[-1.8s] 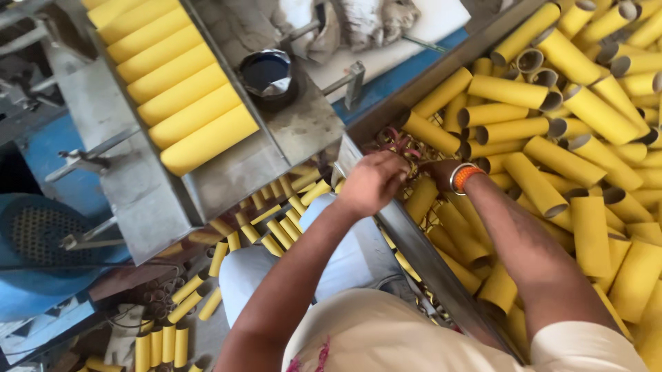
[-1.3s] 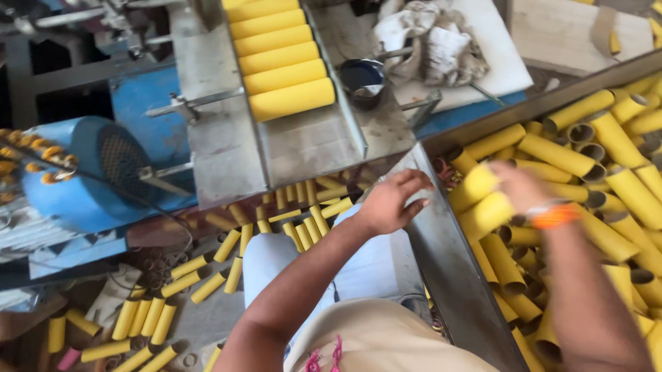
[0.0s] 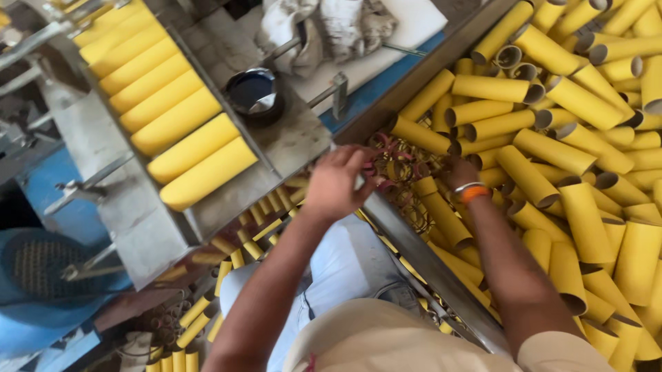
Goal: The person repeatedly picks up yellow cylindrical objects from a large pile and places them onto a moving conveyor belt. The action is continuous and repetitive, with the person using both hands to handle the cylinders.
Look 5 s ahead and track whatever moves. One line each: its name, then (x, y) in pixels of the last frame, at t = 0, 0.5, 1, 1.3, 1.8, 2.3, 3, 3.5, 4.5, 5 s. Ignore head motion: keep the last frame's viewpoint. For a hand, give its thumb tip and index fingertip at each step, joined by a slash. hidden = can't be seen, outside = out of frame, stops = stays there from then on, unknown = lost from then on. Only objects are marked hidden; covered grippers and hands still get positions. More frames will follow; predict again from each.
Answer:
pair of yellow cardboard tubes: hidden (437, 121) (428, 113) (420, 144) (353, 136) (205, 167) (175, 141) stops
pair of yellow cardboard tubes: hidden hidden hidden hidden hidden hidden hidden hidden (454, 133) (258, 139)
left hand: (376, 179)/(369, 155) (411, 168)/(397, 152) (412, 160)/(397, 155) (411, 163)/(399, 152) (323, 174)/(289, 141) (230, 187)/(207, 161) (293, 187)/(271, 155) (420, 192)/(401, 182) (424, 197)/(408, 161) (283, 194)/(248, 164)
right hand: (436, 172)/(441, 166) (399, 142)/(397, 136) (446, 92)/(453, 66) (444, 128)/(443, 117) (417, 94)/(423, 61) (228, 122)/(223, 112) (440, 145)/(442, 136) (461, 164)/(478, 144) (496, 115)/(482, 107) (310, 109)/(291, 99)

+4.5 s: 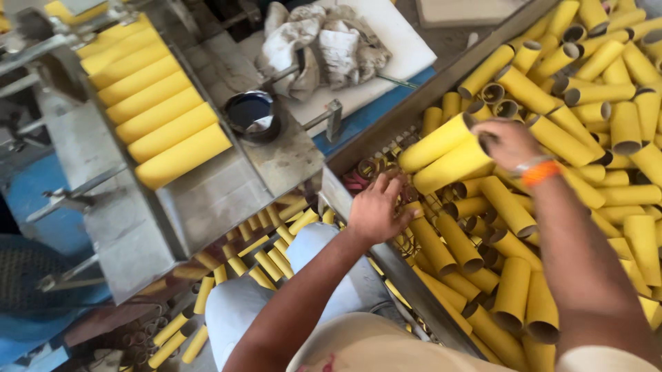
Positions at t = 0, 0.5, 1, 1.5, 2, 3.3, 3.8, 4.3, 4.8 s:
pair of yellow cardboard tubes: (447, 154) (263, 146) (208, 183) (180, 144) stops
pair of yellow cardboard tubes: hidden hidden hidden hidden (444, 250) (258, 147) (208, 181) (175, 159) (175, 159)
left hand: (417, 210)/(404, 175) (284, 198)/(253, 166) (205, 208)/(196, 188) (395, 208)/(394, 186) (416, 212)/(404, 199) (279, 209)/(242, 173) (214, 210)/(195, 185) (359, 217)/(350, 190) (413, 227)/(402, 215)
right hand: (486, 139)/(473, 132) (315, 121)/(298, 110) (291, 135)/(284, 130) (458, 217)/(459, 209) (442, 232)/(430, 219) (305, 97)/(302, 88) (259, 138)/(259, 131) (468, 223)/(471, 216) (420, 274)/(416, 254)

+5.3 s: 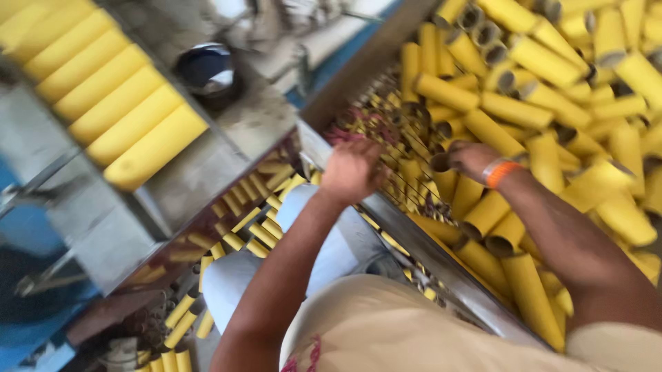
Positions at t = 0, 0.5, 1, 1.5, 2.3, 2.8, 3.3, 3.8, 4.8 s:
pair of yellow cardboard tubes: (455, 186) (282, 66) (174, 167) (135, 149) (135, 149) (135, 149) (135, 149) (135, 149) hidden
pair of yellow cardboard tubes: hidden hidden hidden hidden (423, 243) (367, 109) (179, 161) (152, 180) (134, 144)
left hand: (389, 172)/(381, 147) (275, 202)/(222, 177) (209, 191)/(172, 168) (320, 187)/(305, 159) (383, 197)/(380, 182) (322, 219)/(286, 185) (176, 201)/(160, 178) (237, 188)/(205, 162) (386, 202)/(388, 186)
right hand: (458, 167)/(446, 165) (337, 25)/(336, 24) (210, 121)/(207, 115) (444, 163)/(445, 154) (398, 199)/(393, 192) (416, 84)/(415, 67) (190, 130)/(175, 123) (354, 126)/(351, 115) (394, 252)/(393, 245)

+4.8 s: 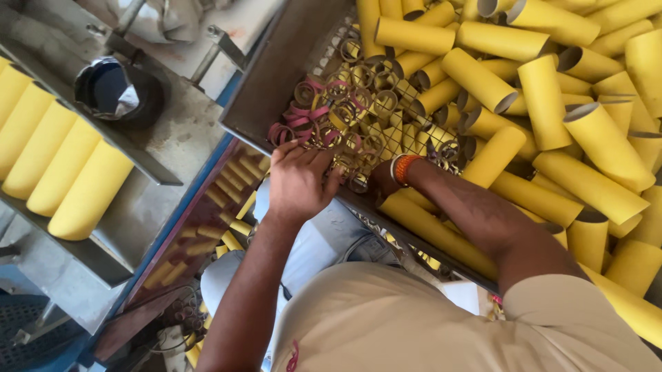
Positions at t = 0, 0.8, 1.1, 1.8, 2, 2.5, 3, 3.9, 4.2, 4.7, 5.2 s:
yellow cardboard tube: hidden hidden hidden (182, 189) (138, 211) (62, 177) (62, 177) (62, 177) (62, 177) (62, 177) hidden
pair of yellow cardboard tubes: hidden hidden hidden hidden hidden (403, 159) (391, 132) (138, 180) (100, 204) (47, 181) (47, 181)
left hand: (339, 168)/(337, 150) (344, 169)/(335, 159) (344, 168)/(339, 155) (205, 204)/(169, 168) (170, 211)/(117, 191) (247, 186)/(213, 157) (289, 202)/(259, 164) (152, 225)/(102, 210) (187, 209)/(149, 182) (347, 156)/(331, 146) (338, 158)/(323, 148)
right hand: (379, 208)/(379, 201) (401, 167)/(400, 163) (402, 157)/(397, 157) (284, 122)/(268, 106) (338, 106)/(333, 94) (396, 145)/(379, 128) (404, 99)/(387, 91) (196, 115)/(181, 104) (401, 93)/(401, 82) (413, 112)/(415, 101) (420, 102)/(422, 98)

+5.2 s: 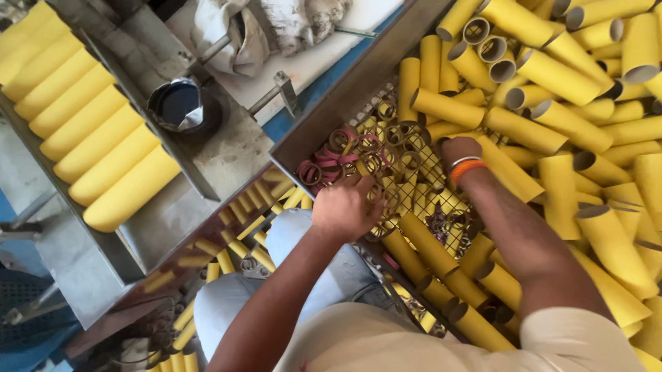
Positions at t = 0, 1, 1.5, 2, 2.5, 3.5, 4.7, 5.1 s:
pair of yellow cardboard tubes: (494, 165) (178, 185) (166, 192) (139, 199) (123, 178) (123, 178) hidden hidden
pair of yellow cardboard tubes: hidden hidden hidden hidden (471, 145) (275, 139) (124, 191) (124, 191)
pair of yellow cardboard tubes: hidden hidden hidden hidden hidden hidden (476, 177) (455, 171)
left hand: (381, 202)/(368, 189) (196, 225)/(154, 195) (181, 183)/(127, 148) (209, 189)/(184, 160) (389, 202)/(378, 184) (297, 212)/(255, 164) (406, 239)/(398, 212) (404, 235)/(395, 209)
right hand: (455, 164)/(458, 161) (224, 163)/(207, 149) (365, 147)/(364, 136) (458, 168)/(461, 160) (434, 180)/(435, 151) (311, 128)/(305, 112) (480, 214)/(490, 193) (470, 194)/(465, 171)

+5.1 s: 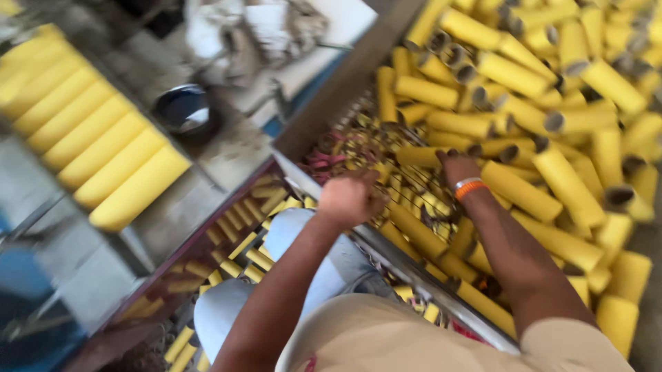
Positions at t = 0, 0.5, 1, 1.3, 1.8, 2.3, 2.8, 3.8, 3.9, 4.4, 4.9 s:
pair of yellow cardboard tubes: (429, 150) (375, 128) (143, 199) (148, 202) (118, 179) stops
yellow cardboard tube: hidden hidden hidden hidden hidden hidden (384, 204) (257, 165) (210, 161) (123, 192) (141, 201)
yellow cardboard tube: hidden hidden hidden hidden hidden hidden hidden (324, 130) (263, 128) (187, 192) (172, 217)
left hand: (386, 198)/(376, 176) (312, 221)/(287, 181) (196, 192)/(139, 167) (194, 211)/(157, 182) (331, 200)/(313, 164) (357, 190)/(349, 179) (357, 191)/(348, 183) (287, 209)/(232, 144) (226, 197)/(178, 149) (162, 202)/(120, 174) (187, 234)/(160, 204)
right hand: (444, 173)/(439, 152) (424, 94)/(418, 83) (192, 140)/(173, 131) (232, 133)/(220, 123) (417, 188)/(422, 176) (386, 197)/(395, 177) (384, 221)/(394, 194) (317, 168)/(314, 118) (263, 162)/(259, 115) (186, 206)/(189, 178) (340, 147)/(340, 128)

